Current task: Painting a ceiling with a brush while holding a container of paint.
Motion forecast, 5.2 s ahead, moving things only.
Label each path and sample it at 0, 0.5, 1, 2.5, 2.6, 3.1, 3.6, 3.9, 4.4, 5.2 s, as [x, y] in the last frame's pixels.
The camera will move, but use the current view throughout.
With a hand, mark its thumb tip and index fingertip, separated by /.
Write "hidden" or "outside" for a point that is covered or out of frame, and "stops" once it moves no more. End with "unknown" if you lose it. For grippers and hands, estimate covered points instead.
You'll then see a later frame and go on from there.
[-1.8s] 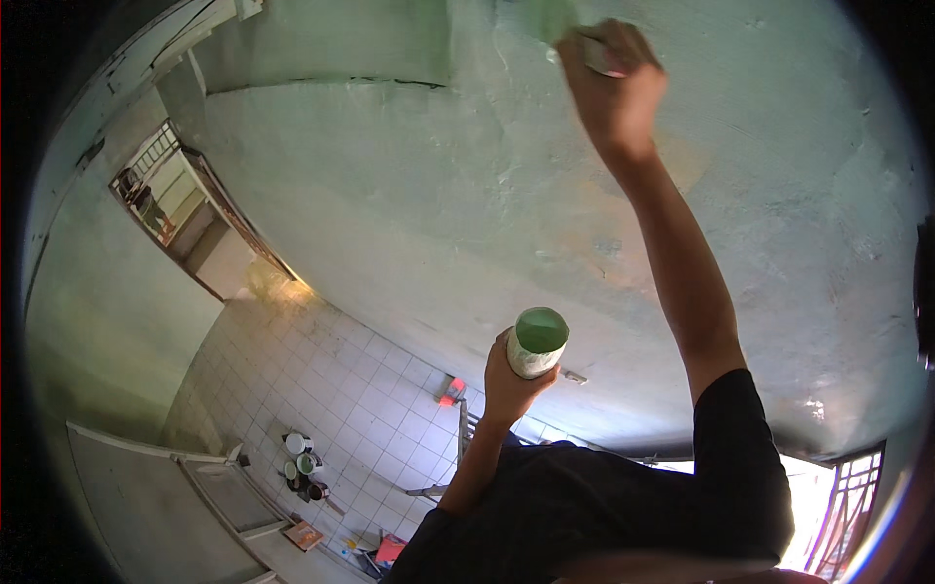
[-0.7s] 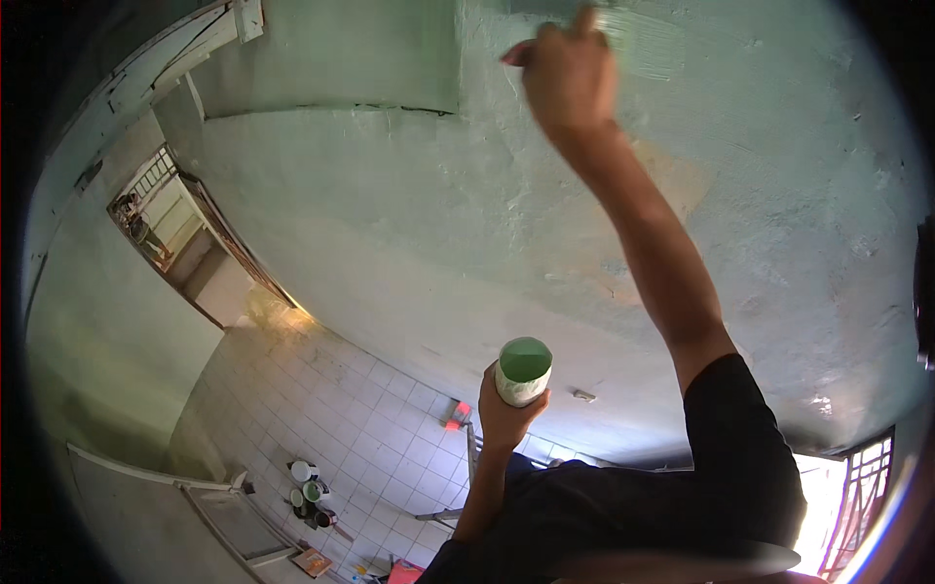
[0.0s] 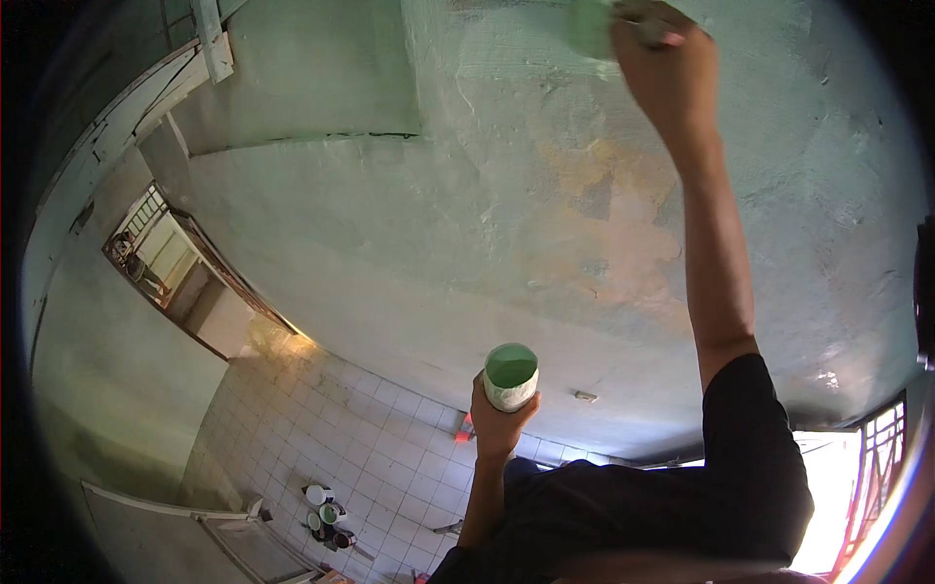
flat paintbrush: [614, 29] [554, 66] [488, 3] outside outside [715, 123] [469, 97] [478, 99] [631, 151] [707, 221]
left hand: [538, 394]/[499, 369] [537, 399]/[499, 373] [538, 397]/[499, 371] [539, 401]/[499, 374] [537, 402]/[497, 374] [540, 404]/[502, 376] [533, 406]/[496, 381] [537, 408]/[501, 382] [541, 413]/[506, 386] [534, 409]/[497, 382]
right hand: [621, 21]/[616, 13] [499, 82]/[517, 84] outside/[494, 2] outside [355, 22]/[359, 23] [711, 119]/[712, 103] [419, 132]/[436, 119] [469, 124]/[467, 123] [602, 176]/[604, 152] [710, 229]/[708, 216]

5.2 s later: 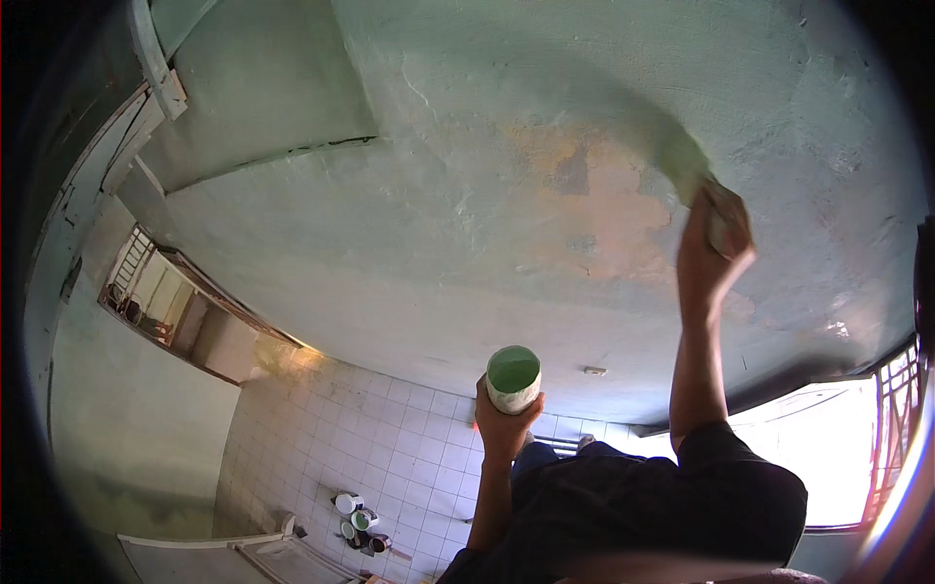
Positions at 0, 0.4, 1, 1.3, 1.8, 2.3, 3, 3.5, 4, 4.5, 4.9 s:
white cup of green paint: [513, 380] [516, 380] [540, 382] [535, 379] [529, 377] [535, 378] [532, 378] [519, 382] stops
flat paintbrush: [700, 184] [610, 140] [618, 161] [674, 182] [443, 134] [708, 148] [660, 165] [559, 166] [636, 192] [536, 198] [591, 299]
left hand: [543, 396]/[502, 372] [546, 397]/[507, 373] [564, 402]/[528, 375] [561, 400]/[525, 373] [558, 397]/[520, 371] [560, 399]/[524, 371] [559, 397]/[523, 369] [547, 399]/[510, 375] [550, 401]/[512, 377] [549, 397]/[513, 373] [544, 398]/[515, 367]
right hand: [704, 192]/[700, 179] [576, 168]/[576, 154] [621, 180]/[618, 169] [663, 205]/[664, 188] [443, 178]/[433, 165] [702, 166]/[699, 149] [665, 176]/[662, 163] [526, 208]/[522, 195] [637, 213]/[637, 204] [541, 236]/[538, 224] [618, 286]/[614, 279]

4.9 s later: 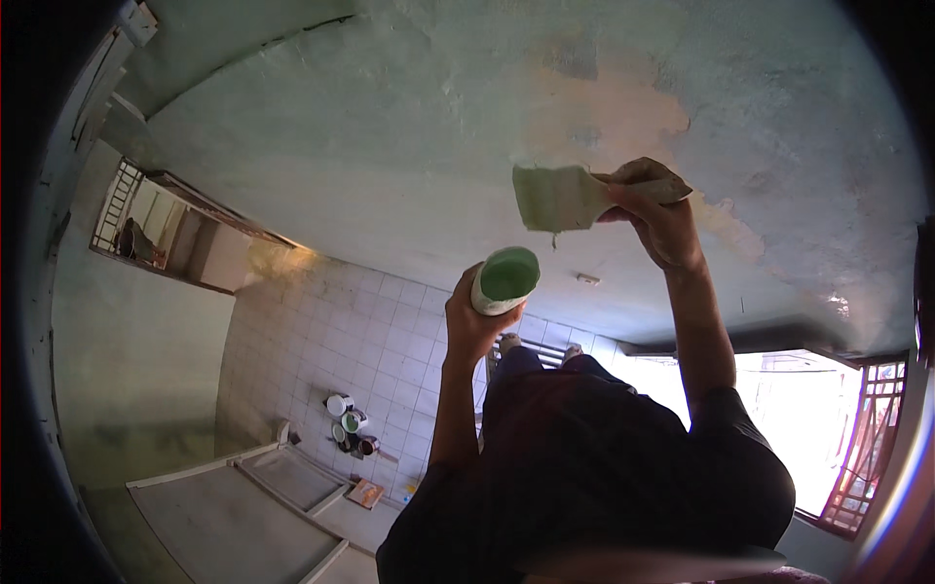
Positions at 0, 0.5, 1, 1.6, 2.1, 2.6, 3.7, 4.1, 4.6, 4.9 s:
white cup of green paint: [504, 280] [534, 295] [542, 308] [551, 310] [560, 297] [565, 288] [583, 268] [564, 253] [540, 254] [536, 257]
flat paintbrush: [584, 197] [585, 292] [582, 307] [583, 308] [601, 298] [614, 287] [640, 240] [625, 226] [622, 145] [672, 154]
left hand: [525, 304]/[495, 266] [543, 322]/[528, 271] [562, 344]/[553, 283] [571, 339]/[565, 280] [579, 329]/[559, 273] [588, 317]/[565, 267] [599, 302]/[576, 252] [585, 284]/[555, 240] [564, 283]/[531, 246] [562, 285]/[527, 248]
right hand: [617, 187]/[613, 179] [608, 304]/[607, 288] [586, 330]/[590, 311] [593, 319]/[592, 312] [614, 318]/[622, 307] [637, 328]/[651, 321] [676, 244]/[664, 242] [661, 227]/[644, 227] [628, 167]/[633, 154] [665, 177]/[672, 169]

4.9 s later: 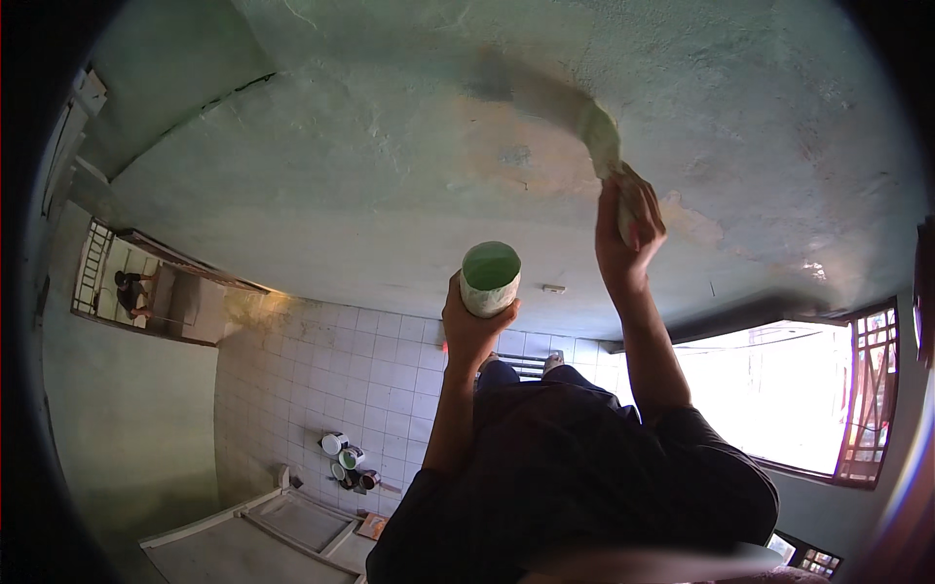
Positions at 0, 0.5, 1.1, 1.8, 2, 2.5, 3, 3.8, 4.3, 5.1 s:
white cup of green paint: [489, 279] [477, 292] [463, 300] [474, 298] [475, 303] [473, 306] [475, 308] [469, 307] [458, 316] [470, 309]
flat paintbrush: [608, 159] [494, 128] [570, 134] [686, 176] [657, 146] [432, 95] [661, 122] [716, 187] [412, 151] [443, 58]
left hand: [519, 303]/[480, 271] [508, 316]/[470, 287] [494, 322]/[457, 295] [504, 321]/[466, 292] [506, 326]/[466, 297] [504, 328]/[467, 299] [505, 330]/[466, 301] [498, 329]/[461, 302] [491, 335]/[450, 312] [500, 329]/[462, 303]
right hand: [604, 183]/[610, 174] [502, 170]/[497, 149] [536, 174]/[541, 146] [686, 191]/[686, 181] [648, 166]/[645, 152] [434, 129]/[425, 117] [644, 145]/[644, 130] [701, 195]/[702, 187] [429, 190]/[419, 181] [403, 121]/[402, 95]

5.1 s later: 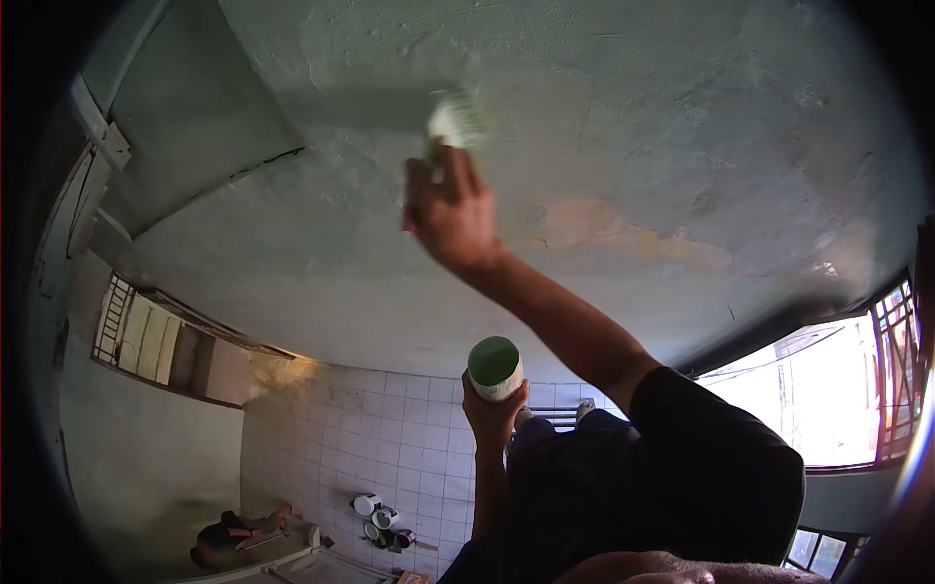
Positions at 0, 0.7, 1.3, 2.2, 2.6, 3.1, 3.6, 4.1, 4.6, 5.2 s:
white cup of green paint: [495, 368] [499, 373] [506, 367] [554, 352] [544, 362] [537, 361] [531, 360] [555, 354] [556, 349] [565, 341]
flat paintbrush: [444, 136] [597, 126] [674, 159] [756, 176] [565, 180] [730, 237] [618, 189] [688, 189] [763, 224] [705, 195]
left hand: [526, 383]/[487, 363] [528, 390]/[488, 368] [535, 387]/[496, 362] [577, 376]/[546, 344] [570, 385]/[538, 356] unknown
right hand: [415, 199]/[412, 175] [567, 166]/[558, 148] [679, 177]/[679, 167] [761, 193]/[760, 184] [568, 228]/[562, 217] [720, 251]/[717, 248] [625, 218]/[625, 211] [675, 221]/[674, 227] [760, 243]/[760, 238] [709, 221]/[710, 216]

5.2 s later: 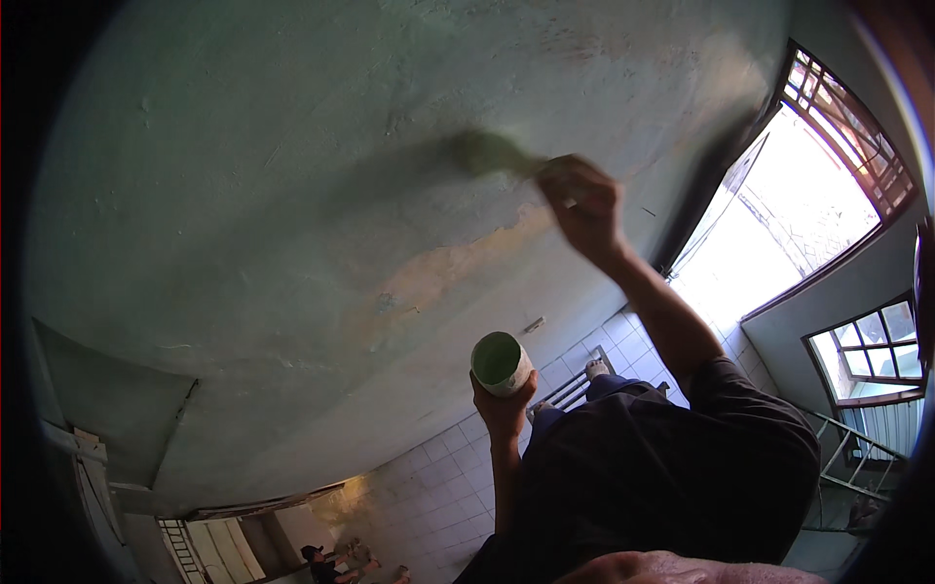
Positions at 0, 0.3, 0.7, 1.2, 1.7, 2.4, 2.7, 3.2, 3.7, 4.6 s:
white cup of green paint: [501, 364] [502, 366] [503, 358] [500, 364] [501, 377] [489, 397] [474, 412] [465, 429] [484, 417] [525, 407]
flat paintbrush: [519, 162] [559, 125] [487, 146] [354, 225] [567, 83] [613, 149] [460, 250] [584, 183] [476, 319] [514, 415]
left hand: [533, 372]/[492, 356] [533, 376]/[492, 361] [537, 367]/[494, 351] [536, 370]/[493, 355] [534, 384]/[492, 369] [522, 400]/[480, 392] [507, 412]/[465, 409] [497, 426]/[455, 427] [513, 419]/[471, 411] [554, 420]/[515, 387]
right hand: [541, 184]/[537, 180] [559, 160]/[552, 155] [515, 167]/[510, 158] [385, 260]/[371, 261] [567, 115]/[565, 101] [609, 168]/[606, 165] [474, 289]/[467, 289] [592, 204]/[590, 201] [495, 319]/[489, 314] [514, 412]/[506, 403]

